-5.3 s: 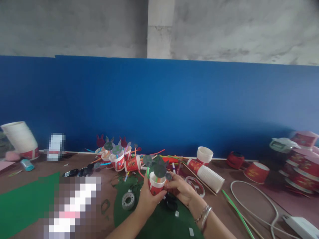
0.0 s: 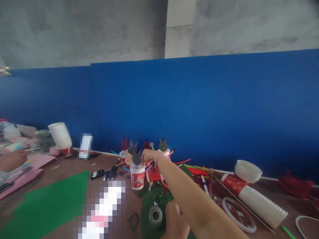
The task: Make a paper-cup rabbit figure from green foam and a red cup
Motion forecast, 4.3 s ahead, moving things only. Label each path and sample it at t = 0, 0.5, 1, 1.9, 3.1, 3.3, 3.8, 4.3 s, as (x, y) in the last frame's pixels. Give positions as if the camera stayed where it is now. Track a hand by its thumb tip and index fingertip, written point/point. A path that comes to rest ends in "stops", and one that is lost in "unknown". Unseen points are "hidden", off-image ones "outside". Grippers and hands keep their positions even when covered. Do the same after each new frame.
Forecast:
red paper cup: (248, 171) (248, 171) (251, 173) (259, 155) (188, 209) (187, 205) (194, 215) (188, 209)
black-handled scissors: hidden hidden (208, 229) (208, 229) (208, 213) (208, 211) (230, 233) outside
right hand: (138, 161)/(139, 159) (152, 153)/(151, 154) (263, 179)/(255, 173) (265, 159)/(262, 161) (211, 219)/(197, 198) (212, 207)/(204, 189) (215, 221)/(214, 196) (215, 219)/(208, 196)

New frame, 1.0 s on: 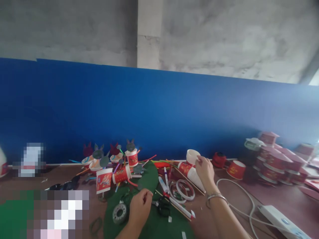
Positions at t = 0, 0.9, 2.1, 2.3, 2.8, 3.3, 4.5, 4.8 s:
red paper cup: (192, 157) (195, 143) (148, 196) (147, 193) (152, 199) (147, 195) (146, 191) (149, 191)
black-handled scissors: (161, 206) (161, 206) (163, 194) (163, 192) (173, 202) (175, 211) (168, 202) (173, 199)
left hand: (149, 192)/(152, 198) (151, 193)/(153, 198) (146, 193)/(142, 180) (146, 191)/(144, 181) (156, 200)/(152, 184) (151, 195)/(142, 180) (149, 194)/(148, 192) (152, 195)/(150, 198)
right hand: (197, 160)/(195, 156) (197, 145)/(196, 147) (166, 199)/(157, 185) (166, 188)/(162, 176) (165, 197)/(167, 180) (164, 196)/(162, 181) (160, 199)/(158, 209) (162, 198)/(157, 204)

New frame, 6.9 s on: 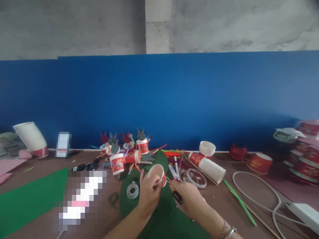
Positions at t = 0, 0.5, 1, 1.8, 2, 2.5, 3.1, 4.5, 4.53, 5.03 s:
red paper cup: (158, 177) (157, 176) (159, 177) (161, 171) (162, 172) (162, 172) (161, 178) stops
black-handled scissors: (176, 194) (175, 196) (182, 186) (188, 190) (188, 189) (189, 190) (183, 187) (186, 193) (186, 193) (179, 192)
left hand: (160, 180)/(162, 187) (161, 180)/(161, 185) (163, 182)/(163, 185) (158, 178)/(153, 166) (157, 178)/(155, 167) (163, 183)/(153, 166) (161, 179)/(156, 170) (162, 181)/(157, 167) (162, 181)/(157, 167) (162, 178)/(156, 170)
right hand: (173, 194)/(171, 193) (174, 194)/(171, 193) (171, 185)/(169, 192) (174, 174)/(167, 179) (175, 176)/(170, 183) (174, 180)/(171, 187) (173, 187)/(174, 197) (172, 180)/(168, 189) (172, 181)/(169, 190) (180, 191)/(179, 195)

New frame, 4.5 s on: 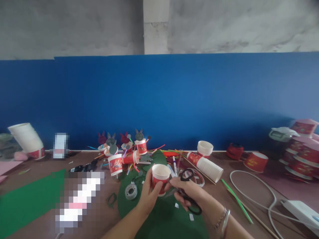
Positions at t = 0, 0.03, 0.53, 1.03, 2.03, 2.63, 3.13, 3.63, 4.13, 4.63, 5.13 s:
red paper cup: (160, 179) (161, 179) (159, 180) (162, 185) (158, 179) (159, 176) (159, 172) (157, 173) (158, 173) (164, 174) (158, 177)
black-handled scissors: (184, 193) (184, 193) (177, 191) (192, 182) (188, 187) (181, 196) (179, 195) (178, 193) (178, 192) (182, 191) (183, 190)
left hand: (160, 181)/(156, 167) (160, 180)/(156, 167) (160, 178)/(154, 170) (156, 174)/(163, 176) (160, 179)/(151, 164) (159, 179)/(160, 177) (154, 176)/(155, 177) (158, 179)/(157, 183) (161, 179)/(157, 182) (161, 183)/(162, 183) (163, 182)/(156, 170)
right hand: (171, 180)/(167, 189) (170, 180)/(167, 190) (179, 191)/(177, 195) (170, 179)/(171, 180) (172, 173)/(167, 166) (168, 180)/(166, 169) (167, 181)/(168, 195) (167, 181)/(170, 197) (168, 181)/(170, 195) (170, 186)/(168, 170) (170, 182)/(168, 175)

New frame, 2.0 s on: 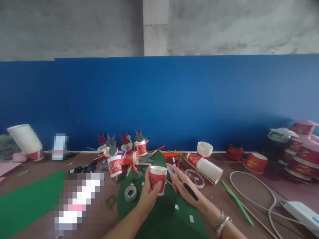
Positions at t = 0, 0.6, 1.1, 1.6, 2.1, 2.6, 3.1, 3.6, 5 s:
red paper cup: (158, 180) (158, 177) (158, 173) (157, 174) (158, 174) (164, 175) (157, 178) (157, 181) (154, 181)
black-handled scissors: (187, 189) (181, 197) (179, 196) (178, 194) (178, 193) (182, 192) (183, 191) (177, 199) (203, 189)
left hand: (160, 180)/(151, 165) (158, 180)/(159, 178) (154, 177)/(155, 178) (158, 180)/(157, 184) (161, 181)/(157, 183) (161, 184)/(162, 184) (163, 184)/(156, 171) (159, 180)/(157, 173) (155, 176)/(158, 174)
right hand: (171, 174)/(167, 167) (167, 181)/(165, 170) (167, 182)/(168, 196) (167, 183)/(170, 198) (167, 182)/(170, 196) (170, 187)/(168, 171) (170, 183)/(167, 176) (184, 193)/(177, 186) (192, 188)/(190, 192)

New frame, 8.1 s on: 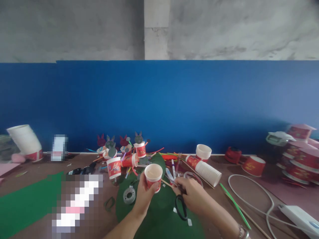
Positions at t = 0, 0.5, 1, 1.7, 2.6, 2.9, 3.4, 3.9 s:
black-handled scissors: (180, 202) (179, 202) (177, 203) (174, 203) (173, 198) (173, 199) (172, 201) (178, 187)
right hand: (175, 187)/(178, 194) (175, 188)/(177, 194) (177, 190)/(176, 194) (177, 194)/(175, 197) (175, 195)/(173, 198) (177, 196)/(174, 198) (179, 200)/(175, 199) (171, 189)/(169, 195)

